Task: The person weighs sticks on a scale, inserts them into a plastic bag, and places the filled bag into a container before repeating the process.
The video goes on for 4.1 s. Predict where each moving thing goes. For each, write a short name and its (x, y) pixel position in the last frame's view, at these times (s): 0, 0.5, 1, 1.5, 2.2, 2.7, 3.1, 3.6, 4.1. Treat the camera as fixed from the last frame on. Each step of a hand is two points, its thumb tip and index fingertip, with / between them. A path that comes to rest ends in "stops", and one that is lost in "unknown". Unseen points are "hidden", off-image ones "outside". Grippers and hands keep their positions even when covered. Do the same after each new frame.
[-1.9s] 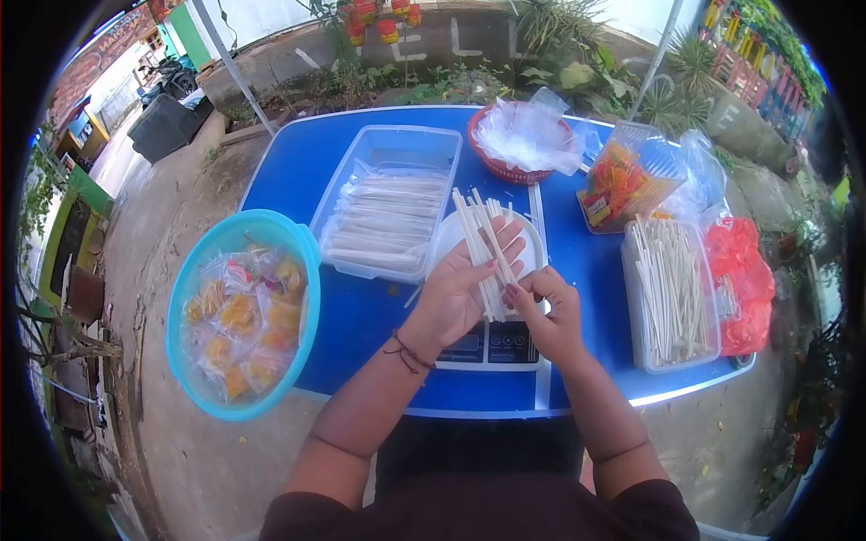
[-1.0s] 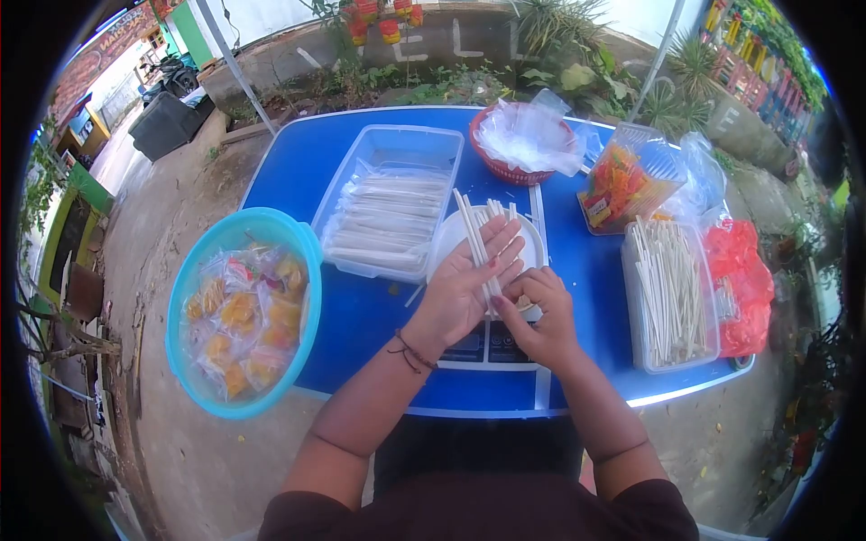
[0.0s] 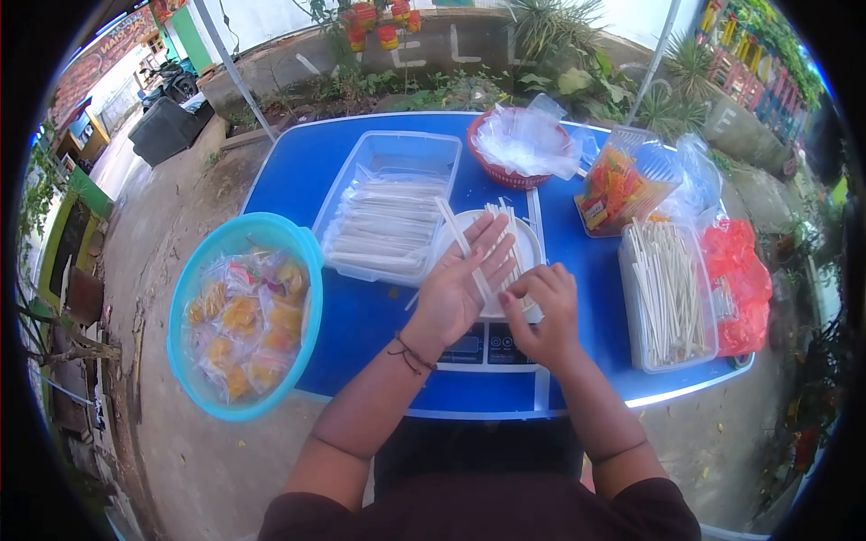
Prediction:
clear plastic bag: hidden hidden hidden hidden hidden (519, 142) (514, 146) (507, 149) (501, 182)
pair of pale sticks: (467, 252) (485, 255) (595, 257) hidden hidden hidden hidden hidden hidden
left hand: (479, 248)/(491, 218) (502, 258)/(508, 227) (613, 291)/(607, 271) (640, 322)/(651, 302) (486, 275)/(497, 263) (489, 174)/(498, 148) (493, 180)/(497, 146) (516, 193)/(532, 156) (473, 227)/(465, 215)
right hand: (509, 299)/(516, 299) (510, 296)/(517, 298) (609, 315)/(619, 321) (686, 309)/(693, 313) (520, 273)/(519, 267) (534, 167)/(522, 155) (531, 154)/(521, 144) (534, 184)/(530, 182) (512, 212)/(529, 170)

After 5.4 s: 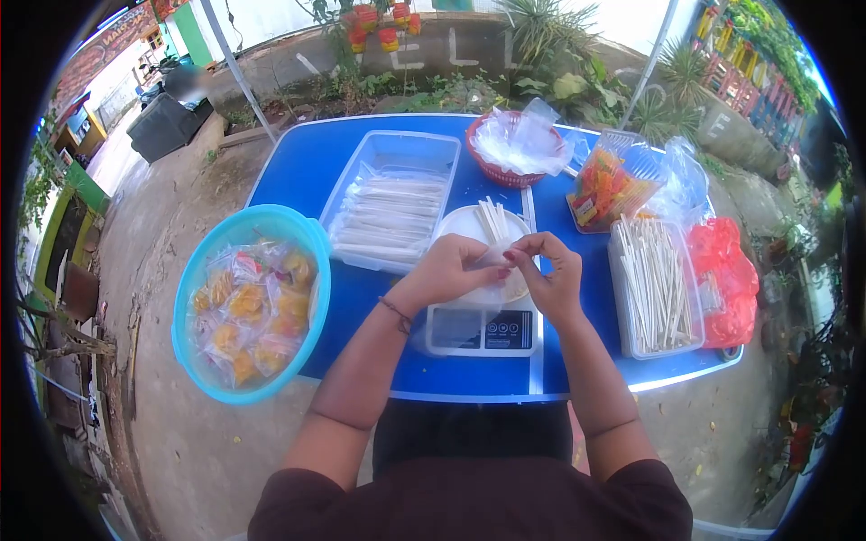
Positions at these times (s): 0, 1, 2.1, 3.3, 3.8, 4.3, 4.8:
clear plastic bag: (467, 295) (475, 265) (473, 278) (488, 277) stops
bunch of pale sticks: (498, 233) (498, 233) (498, 233) (579, 206) (594, 218) (571, 212) (543, 241)
left hand: (507, 278)/(495, 275) (495, 250)/(484, 253) (481, 228)/(503, 227) (504, 252)/(504, 247) (507, 271)/(500, 259) (506, 263)/(505, 255) (499, 257)/(499, 250)
right hand: (511, 256)/(516, 252) (523, 247)/(533, 245) (516, 253)/(518, 249) (551, 223)/(551, 227) (579, 220)/(567, 213) (548, 225)/(541, 216) (556, 221)/(556, 199)

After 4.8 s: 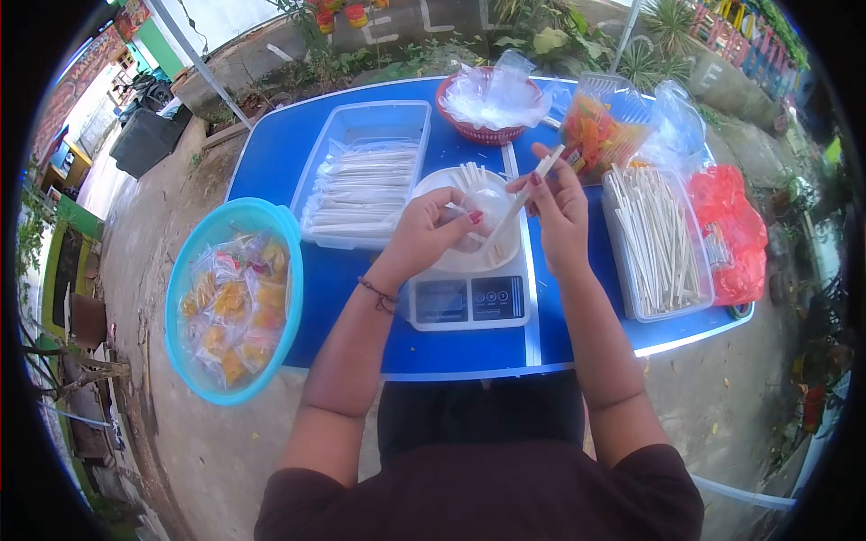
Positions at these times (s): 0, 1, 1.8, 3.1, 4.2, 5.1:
clear plastic bag: (467, 243) (451, 202) (450, 211) (462, 220) (466, 248) (469, 240)
bunch of pale sticks: (522, 199) (469, 210) (467, 217) (471, 238) (473, 263) (481, 245)
left hand: (476, 220)/(477, 214) (458, 195)/(465, 190) (457, 194)/(465, 192) (472, 210)/(475, 208) (491, 246)/(489, 231) (485, 236)/(487, 224)
right hand: (535, 175)/(534, 151) (508, 197)/(514, 200) (491, 217)/(501, 222) (523, 182)/(527, 188) (550, 171)/(539, 164) (537, 183)/(529, 164)

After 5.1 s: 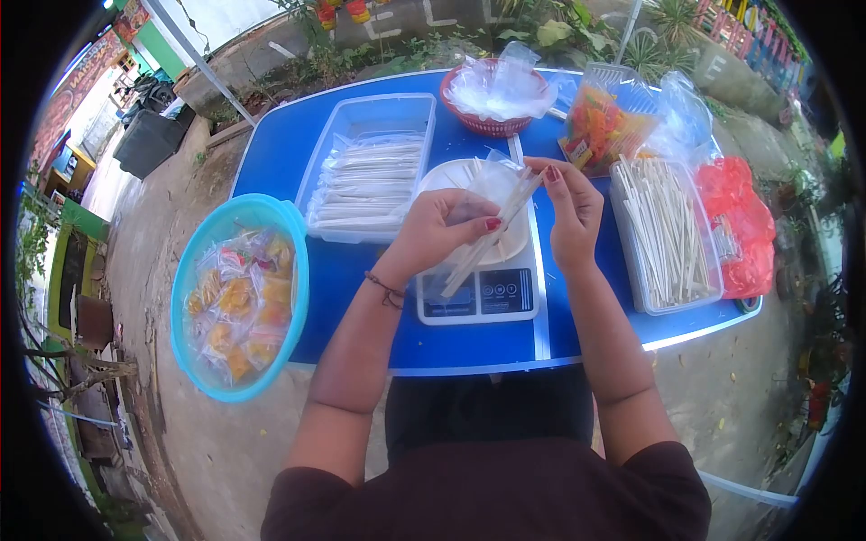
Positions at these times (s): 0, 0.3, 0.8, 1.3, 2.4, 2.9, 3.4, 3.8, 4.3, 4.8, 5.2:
clear plastic bag: (476, 233) (476, 226) (477, 226) (442, 184) (441, 191) (440, 188) (442, 186) (448, 187) (466, 188) (468, 189) (471, 207)
bunch of pale sticks: (490, 235) (487, 231) (489, 234) (459, 191) (459, 195) (457, 193) (459, 192) (464, 193) (483, 210) (480, 209) (477, 221)
left hand: (493, 228)/(495, 216) (490, 219)/(493, 208) (489, 215)/(493, 207) (435, 164)/(448, 169) (430, 168)/(450, 164) (431, 164)/(453, 162) (432, 167)/(452, 164) (442, 169)/(469, 163) (456, 190)/(477, 175) (456, 182)/(475, 171) (479, 220)/(484, 206)
right hand: (544, 173)/(536, 155) (536, 179)/(528, 157) (520, 190)/(522, 172) (507, 194)/(519, 182) (496, 224)/(511, 229) (499, 219)/(516, 223) (498, 212)/(510, 217) (498, 202)/(500, 204) (502, 192)/(503, 189) (502, 194)/(505, 191) (556, 162)/(557, 158)

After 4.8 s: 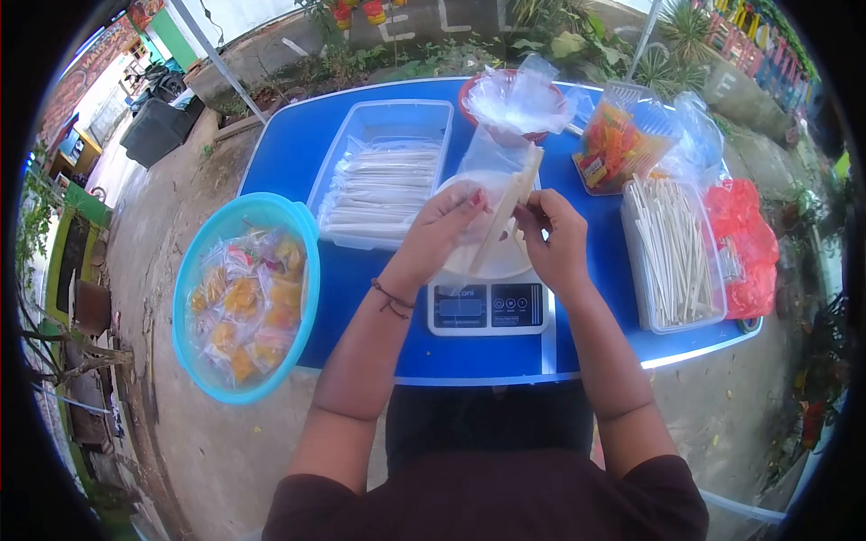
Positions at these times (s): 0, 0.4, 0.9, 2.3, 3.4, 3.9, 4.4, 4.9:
clear plastic bag: (487, 203) (491, 222) (495, 244) (484, 254) (469, 247) (462, 230) (468, 231) (476, 242)
bunch of pale sticks: (498, 223) (497, 236) (494, 260) (499, 266) (478, 254) (477, 241) (479, 243) (489, 251)
single pale stick: hidden hidden hidden hidden (515, 238) (509, 224) (490, 195) (501, 188)
left hand: (476, 195)/(494, 185) (499, 236)/(504, 221) (508, 260)/(503, 245) (500, 247)/(505, 236) (478, 219)/(482, 218) (458, 203)/(466, 202) (461, 209)/(471, 206) (480, 218)/(487, 214)
right hand: (520, 209)/(522, 206) (577, 181)/(577, 177) (612, 176)/(608, 169) (529, 200)/(520, 171) (540, 212)/(541, 210) (534, 247)/(540, 244) (523, 238)/(527, 231) (515, 226)/(518, 211)

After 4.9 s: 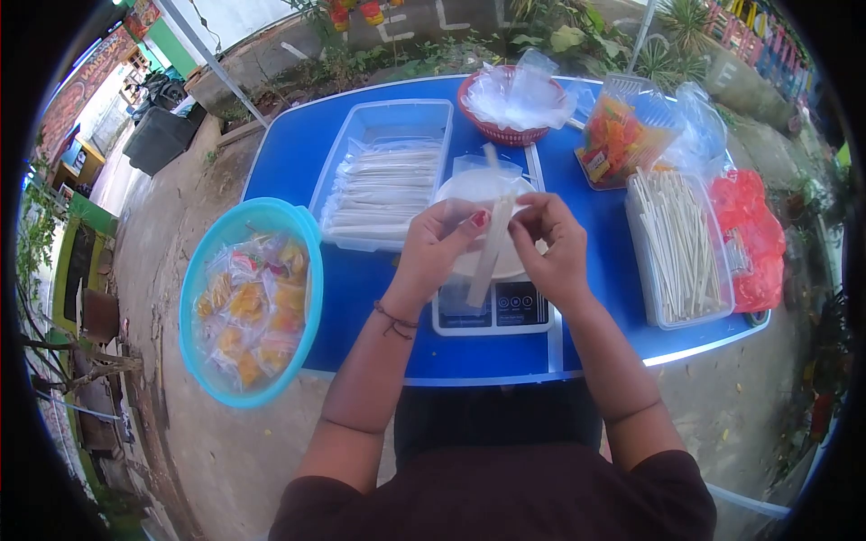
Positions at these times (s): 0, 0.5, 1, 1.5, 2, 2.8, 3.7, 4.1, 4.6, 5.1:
clear plastic bag: (478, 241) (489, 267) (491, 267) (489, 265) (488, 263) (486, 262) (492, 264) (477, 222) (449, 204) (442, 200)
bunch of pale sticks: (491, 250) (497, 281) (499, 283) (496, 279) (497, 274) (487, 278) (503, 284) (499, 230) (466, 194) (458, 188)
single pale stick: (502, 185) (592, 187) (571, 180) (544, 210) hidden hidden hidden hidden hidden hidden
left hand: (481, 216)/(488, 213) (508, 252)/(509, 244) (504, 246)/(511, 247) (500, 241)/(509, 243) (498, 239)/(506, 240) (496, 234)/(502, 238) (509, 272)/(507, 259) (482, 227)/(483, 217) (454, 207)/(443, 186) (446, 205)/(439, 189)
right hand: (517, 224)/(520, 208) (583, 194)/(587, 182) (563, 197)/(593, 153) (552, 211)/(563, 169) (542, 216)/(542, 207) (519, 234)/(529, 228) (550, 210)/(551, 220) (513, 244)/(516, 205) (504, 237)/(512, 197) (512, 222)/(512, 211)

